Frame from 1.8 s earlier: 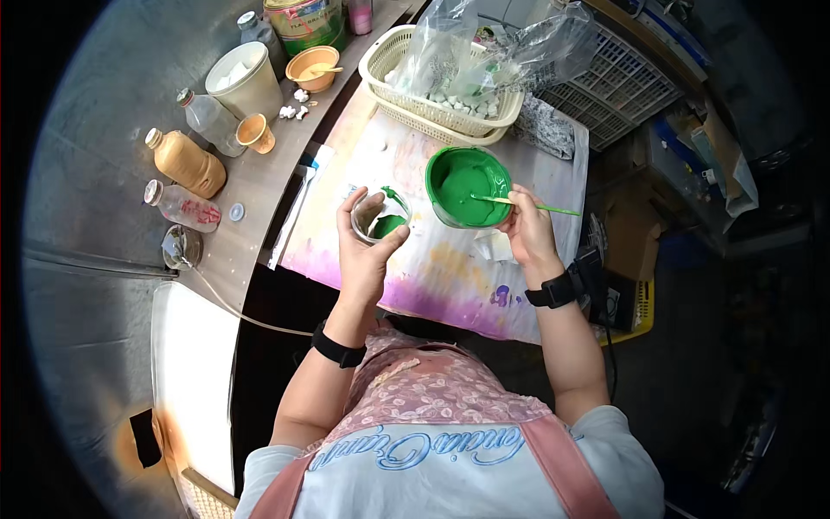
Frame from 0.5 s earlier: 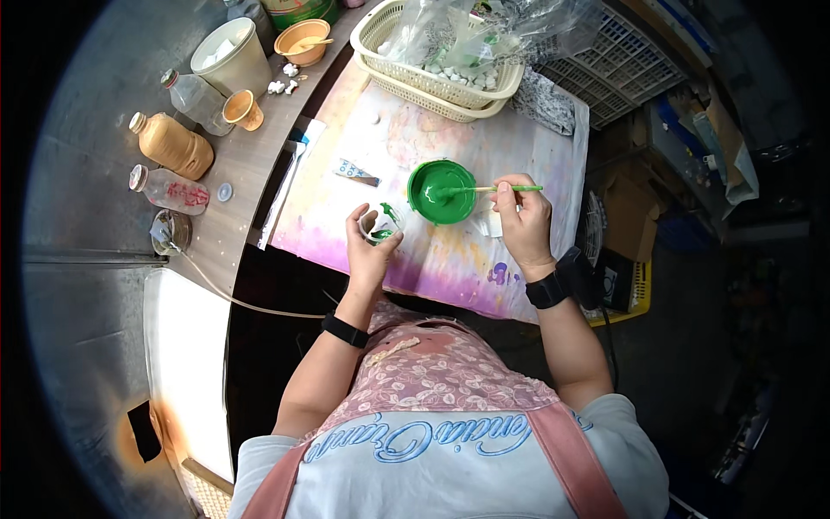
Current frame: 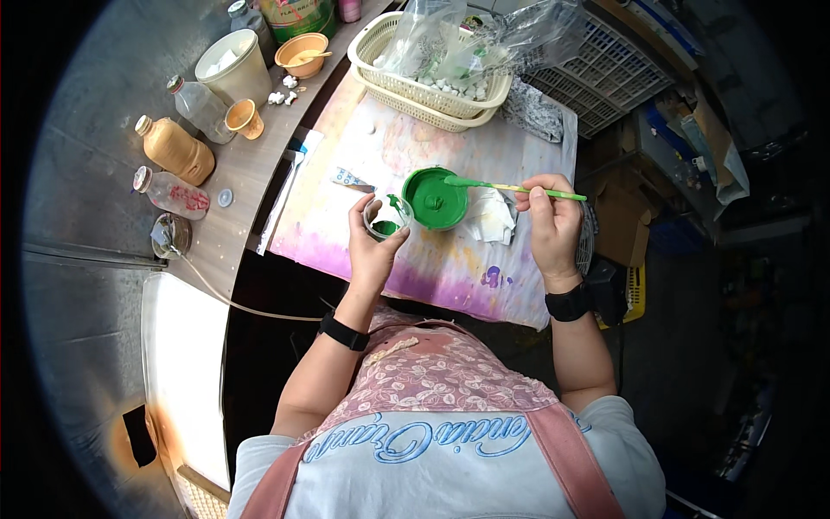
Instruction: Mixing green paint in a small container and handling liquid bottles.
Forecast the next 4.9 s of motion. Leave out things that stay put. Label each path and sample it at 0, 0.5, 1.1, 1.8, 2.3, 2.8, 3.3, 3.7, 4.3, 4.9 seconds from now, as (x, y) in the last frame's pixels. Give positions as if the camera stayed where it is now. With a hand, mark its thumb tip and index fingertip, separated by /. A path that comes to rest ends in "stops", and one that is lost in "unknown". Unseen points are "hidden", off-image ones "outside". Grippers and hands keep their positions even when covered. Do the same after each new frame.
small clear mixing cup: (386, 217) (391, 209) (416, 195) (426, 211) (356, 237) (249, 268) (206, 293) (177, 331) (190, 316) (194, 315)
green-stained paintbrush: (515, 188) (515, 190) (551, 180) (465, 186) (422, 193) (268, 235) (212, 272) (165, 287) stops
clear plastic bottle: (204, 110) (204, 110) (204, 110) (204, 110) (204, 110) (204, 110) (204, 110) (204, 110) (218, 104) (223, 101)
stained bottle cap with nozzle: (174, 83) (174, 83) (174, 83) (174, 83) (174, 83) (174, 83) (174, 83) (174, 83) (187, 75) (192, 70)
left hand: (405, 231)/(373, 196) (406, 224)/(376, 187) (428, 213)/(398, 172) (445, 233)/(406, 180) (390, 247)/(329, 208) (300, 274)/(245, 236) (249, 296)/(207, 263) (205, 325)/(173, 313) (215, 311)/(191, 310) (223, 314)/(187, 311)
right hand: (533, 187)/(524, 187) (535, 190)/(526, 190) (582, 182)/(565, 177) (476, 180)/(473, 181) (424, 188)/(422, 190) (254, 241)/(255, 238) (194, 279)/(198, 275) (223, 257)/(213, 234) (194, 84)/(211, 56) (190, 85)/(211, 64)

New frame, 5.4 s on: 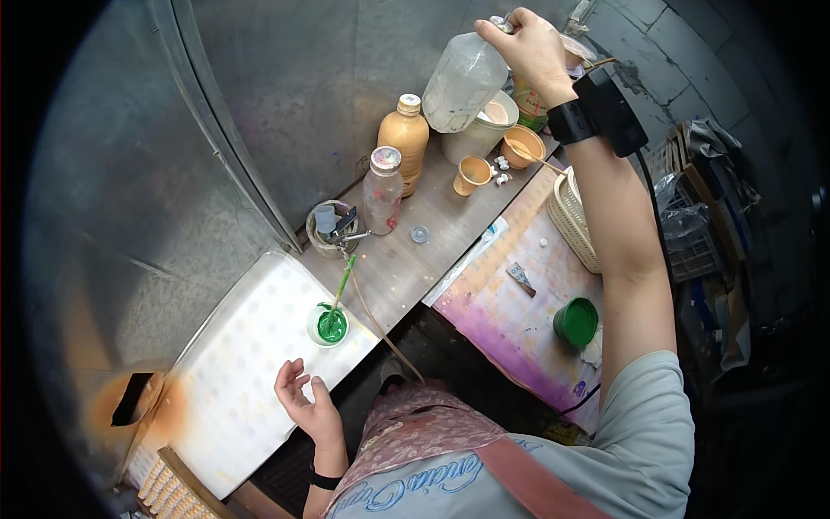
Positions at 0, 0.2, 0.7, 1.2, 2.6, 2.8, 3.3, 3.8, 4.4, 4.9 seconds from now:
clear plastic bottle: (464, 80) (495, 101) (524, 405) (511, 403) (423, 416) (409, 409) (398, 410) (397, 417) (309, 378) (272, 355)
stained bottle cap with nozzle: (501, 23) (540, 24) (607, 420) (584, 414) (473, 451) (453, 426) (441, 425) (458, 457) (523, 418) (535, 397)
left hand: (316, 378)/(289, 360) (362, 367)/(336, 344) (542, 451)/(511, 355) (531, 425)/(490, 406) (437, 443)/(402, 403) (428, 440)/(387, 403) (420, 440)/(375, 405) (415, 444)/(371, 402) (341, 414)/(289, 392) (298, 389)/(253, 370)
right hand: (476, 27)/(498, 30) (523, 29)/(544, 38) (589, 438)/(593, 386) (555, 429)/(586, 384) (463, 451)/(460, 419) (453, 429)/(451, 403) (450, 430)/(442, 402) (461, 435)/(447, 447) (513, 417)/(506, 387) (522, 401)/(522, 375)

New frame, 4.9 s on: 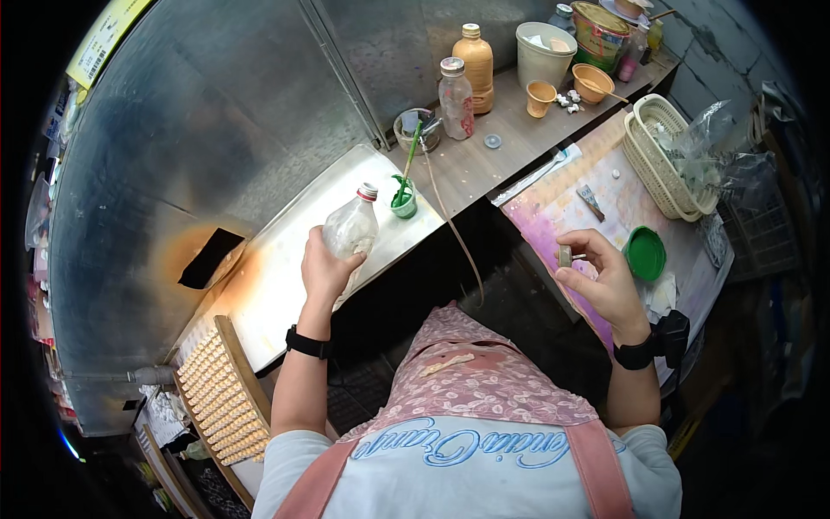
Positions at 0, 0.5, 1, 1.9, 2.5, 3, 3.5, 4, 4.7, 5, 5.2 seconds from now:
clear plastic bottle: (349, 232) (350, 226) (352, 226) (354, 226) (358, 222) (356, 220) (377, 225) (484, 269) (504, 283) (498, 285) (490, 285)
stained bottle cap with nozzle: (565, 256) (576, 267) hidden hidden (572, 265) (570, 264) (526, 230) (504, 231) (502, 245) (490, 241) (485, 245)
left hand: (361, 255)/(326, 232) (359, 254)/(328, 228) (359, 254)/(329, 225) (360, 255)/(331, 226) (363, 253)/(333, 223) (362, 249)/(332, 223) (393, 246)/(360, 213) (476, 306)/(464, 245) (468, 314)/(487, 249) (462, 311)/(486, 249) (457, 311)/(484, 248)
right hand: (558, 275)/(560, 243) (568, 284)/(573, 256) unknown

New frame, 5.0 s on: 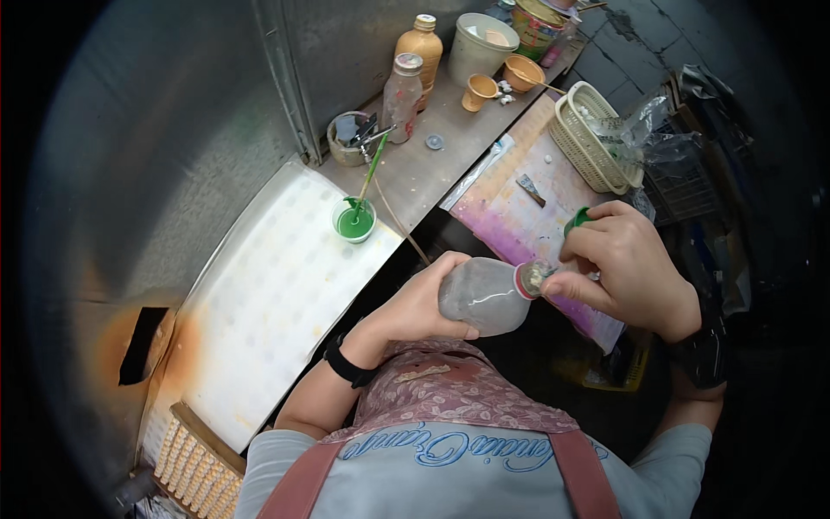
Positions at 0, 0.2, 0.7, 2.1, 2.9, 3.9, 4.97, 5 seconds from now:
small clear mixing cup: (354, 221) (354, 221) (354, 221) (354, 221) (353, 227) (406, 239) (598, 325) (604, 329)
green-stained paintbrush: (371, 173) (371, 173) (371, 173) (371, 173) (371, 173) (439, 218) (642, 355) (647, 359)
clear plastic bottle: (484, 296) (477, 298) (491, 266) (465, 25) (448, 56) stops
stained bottle cap with nozzle: (537, 279) (535, 287) (544, 234) outside (453, 16) stops
left hand: (475, 337)/(478, 268) (470, 338)/(476, 267) (491, 309)/(475, 245) (372, 338)/(348, 311) (376, 248)/(321, 226) (430, 259)/(393, 219) (587, 343)/(583, 293) (591, 346)/(588, 297)
right hand: (557, 295)/(558, 262) (544, 308)/(538, 268) (529, 243)/(556, 230) outside (416, 96)/(414, 97) (431, 219)/(432, 222) (638, 351)/(635, 348) (642, 356)/(640, 354)

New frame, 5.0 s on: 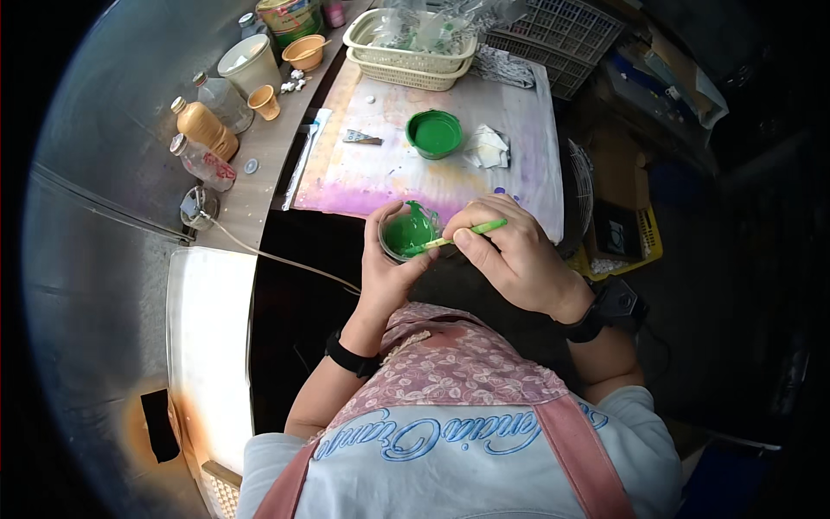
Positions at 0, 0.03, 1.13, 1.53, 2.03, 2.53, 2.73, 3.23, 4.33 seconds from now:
small clear mixing cup: (410, 231) (424, 231) (498, 200) (475, 156) (472, 162) (477, 190) (475, 194) (464, 202) (461, 197)
green-stained paintbrush: (454, 239) (470, 239) (542, 190) (533, 136) (534, 130) (546, 176) (528, 177) (512, 201) (495, 196)
left hand: (440, 254)/(401, 205) (450, 254)/(412, 205) (507, 231)/(484, 177) (487, 191)/(466, 134) (482, 199)/(463, 140) (496, 228)/(473, 164) (492, 231)/(472, 169) (479, 235)/(457, 179) (480, 229)/(460, 173)
right hand: (455, 235)/(458, 232) (474, 237)/(476, 235) (549, 186)/(546, 184) (540, 126)/(533, 126) (533, 123)/(529, 124) (553, 165)/(548, 172) (533, 173)/(530, 175) (517, 196)/(516, 196) (487, 193)/(493, 184)

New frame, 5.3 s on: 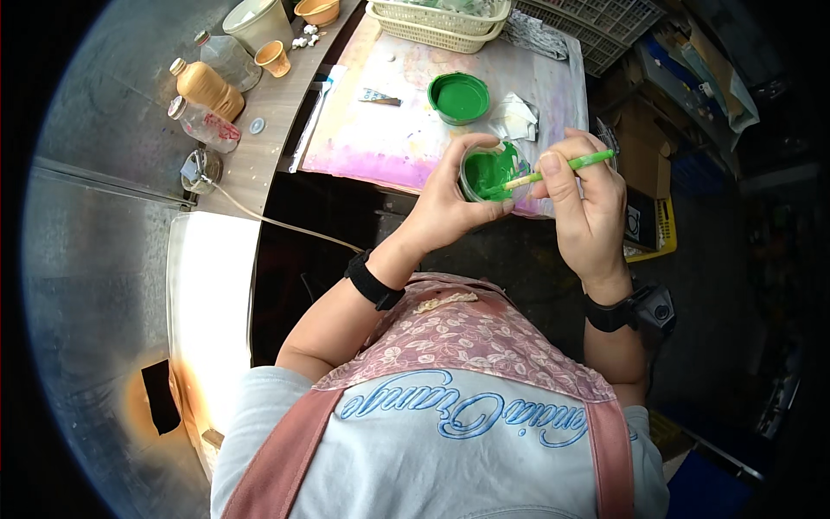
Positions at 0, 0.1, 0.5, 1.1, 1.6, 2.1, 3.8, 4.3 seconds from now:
small clear mixing cup: (493, 173) (494, 174) (486, 170) (471, 179) (471, 179) (482, 187) (479, 177) (478, 177)
green-stained paintbrush: (545, 173) (540, 166) (549, 168) (537, 149) (544, 157) (552, 171) (558, 167) (537, 169)
left hand: (512, 210)/(494, 139) (513, 211)/(494, 141) (509, 208)/(490, 138) (494, 205)/(474, 140) (489, 209)/(470, 145) (501, 221)/(482, 156) (498, 214)/(480, 148) (499, 214)/(478, 148)
right hand: (542, 155)/(541, 164) (540, 149)/(538, 158) (550, 148)/(547, 160) (534, 138)/(537, 143) (544, 144)/(543, 150) (553, 159)/(550, 164) (550, 155)/(551, 164) (542, 153)/(540, 159)

